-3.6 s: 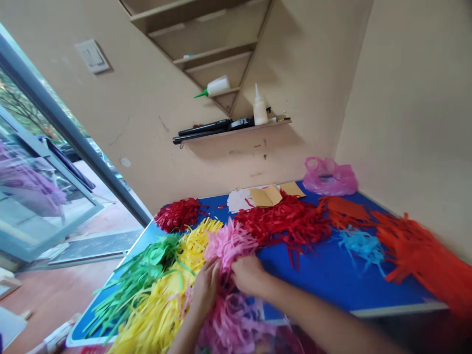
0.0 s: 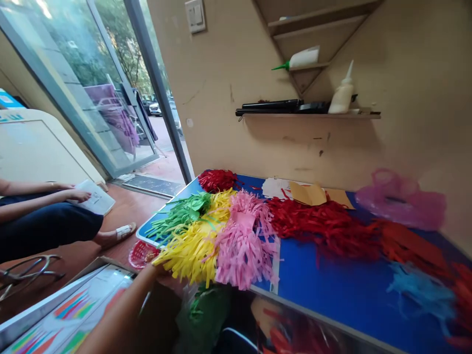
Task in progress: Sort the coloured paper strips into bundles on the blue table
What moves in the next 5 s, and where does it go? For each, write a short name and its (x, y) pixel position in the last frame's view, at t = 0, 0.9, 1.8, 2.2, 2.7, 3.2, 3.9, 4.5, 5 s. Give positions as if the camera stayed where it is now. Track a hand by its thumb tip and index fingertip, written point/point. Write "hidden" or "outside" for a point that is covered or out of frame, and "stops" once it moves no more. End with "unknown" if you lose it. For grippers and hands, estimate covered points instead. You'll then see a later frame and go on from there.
pink fringed paper sheet: hidden hidden hidden hidden (241, 216) (218, 156) (319, 265) (306, 274) (299, 273)
thin white string with stiff tip: hidden hidden hidden (289, 279) hidden hidden (339, 277) (320, 282) (314, 282)

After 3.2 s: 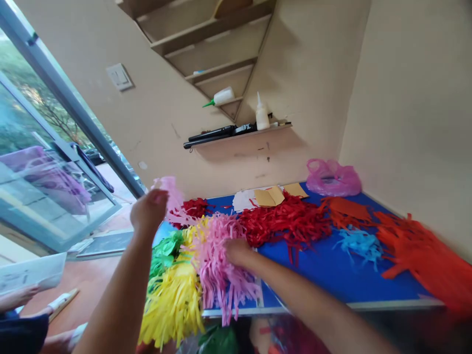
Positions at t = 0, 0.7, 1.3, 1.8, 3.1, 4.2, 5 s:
pink fringed paper sheet: (171, 197) (291, 262) (283, 276) (279, 277) (274, 269) (274, 266) (280, 275)
thin white string with stiff tip: hidden (307, 266) (297, 278) (293, 280) hidden hidden (288, 261)
left hand: (166, 193)/(168, 193) (288, 280)/(298, 281) (254, 299)/(259, 280) (254, 270)/(251, 263) (259, 266)/(262, 268) (270, 277)/(271, 273) (267, 274)/(269, 284)
right hand: (219, 252)/(221, 249) (316, 295)/(307, 274) (299, 290)/(294, 293) (297, 292)/(291, 294) (286, 263)/(288, 269) (284, 267)/(286, 274) (292, 269)/(297, 277)

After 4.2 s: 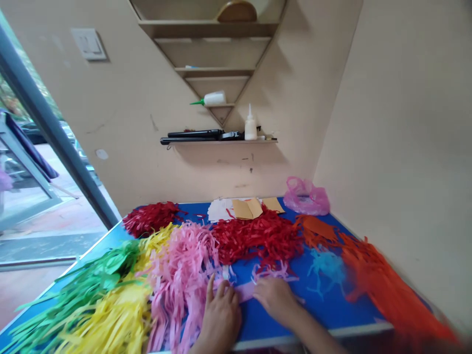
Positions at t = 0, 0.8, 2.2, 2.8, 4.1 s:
pink fringed paper sheet: (246, 291) (251, 303) (255, 306) (254, 302) (253, 292)
left hand: (239, 305)/(241, 299) (236, 302)/(237, 314) (242, 309)/(249, 308) (241, 308)/(245, 309) (245, 300)/(252, 302)
right hand: (256, 292)/(257, 300) (264, 295)/(268, 305) (261, 300)/(262, 308) (267, 298)/(267, 302) (258, 299)/(259, 302)

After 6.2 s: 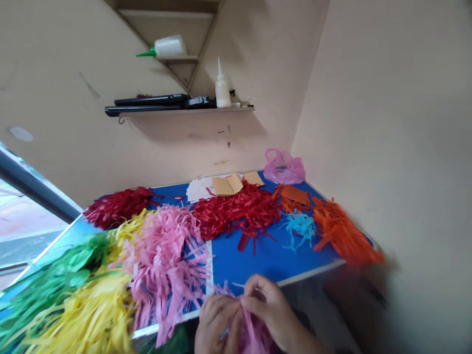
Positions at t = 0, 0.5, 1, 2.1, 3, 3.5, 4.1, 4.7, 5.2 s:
pink fringed paper sheet: (249, 325) (244, 326) (240, 327) (235, 348) (233, 353) (245, 341) (239, 342) (243, 353) outside
thin white string with stiff tip: (240, 285) (264, 262) (282, 245) (237, 318) (239, 300) hidden hidden hidden (241, 321)
right hand: (241, 301)/(246, 302) (280, 215)/(278, 217) (269, 242)/(265, 241) (242, 332)/(241, 337) (241, 313)/(241, 313) (245, 313)/(243, 325) (246, 320)/(245, 330) (246, 312)/(242, 323) (251, 323)/(244, 313)

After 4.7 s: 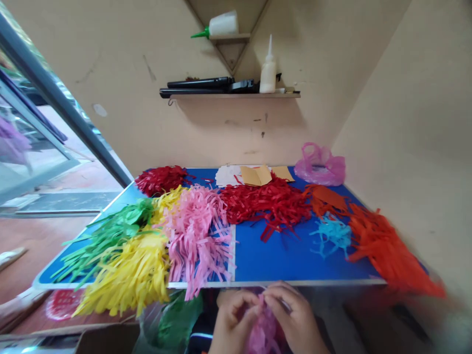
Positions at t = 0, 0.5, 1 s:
left hand: (260, 306)/(259, 307) (253, 294)/(252, 294) (253, 295)/(252, 300)
right hand: (269, 294)/(264, 302) (275, 305)/(266, 294) (269, 295)/(264, 297)

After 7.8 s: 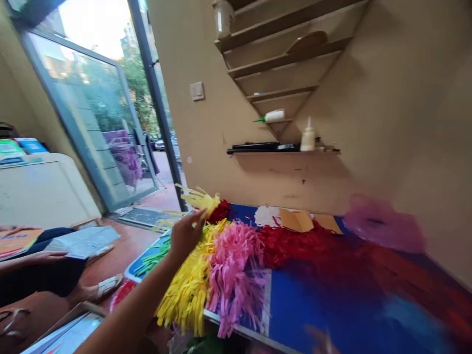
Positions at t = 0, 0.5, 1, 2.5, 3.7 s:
yellow fringed paper sheet: (199, 205) (264, 270) (297, 302) (302, 299) (302, 314)
thin white string with stiff tip: hidden (271, 296) outside hidden outside
left hand: (202, 217)/(203, 211) (250, 293)/(255, 281) (289, 313)/(300, 309) (277, 313)/(297, 311) (283, 299)/(281, 308)

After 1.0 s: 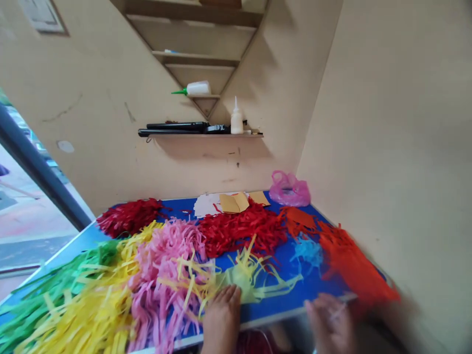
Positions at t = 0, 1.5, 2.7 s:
thin white string with stiff tip: (336, 314) hidden (287, 344)
left hand: (234, 295)/(242, 285) (223, 303)/(240, 289) (228, 285)/(227, 295)
right hand: (298, 297)/(303, 283) (285, 274)/(283, 271) (256, 280)/(259, 282)

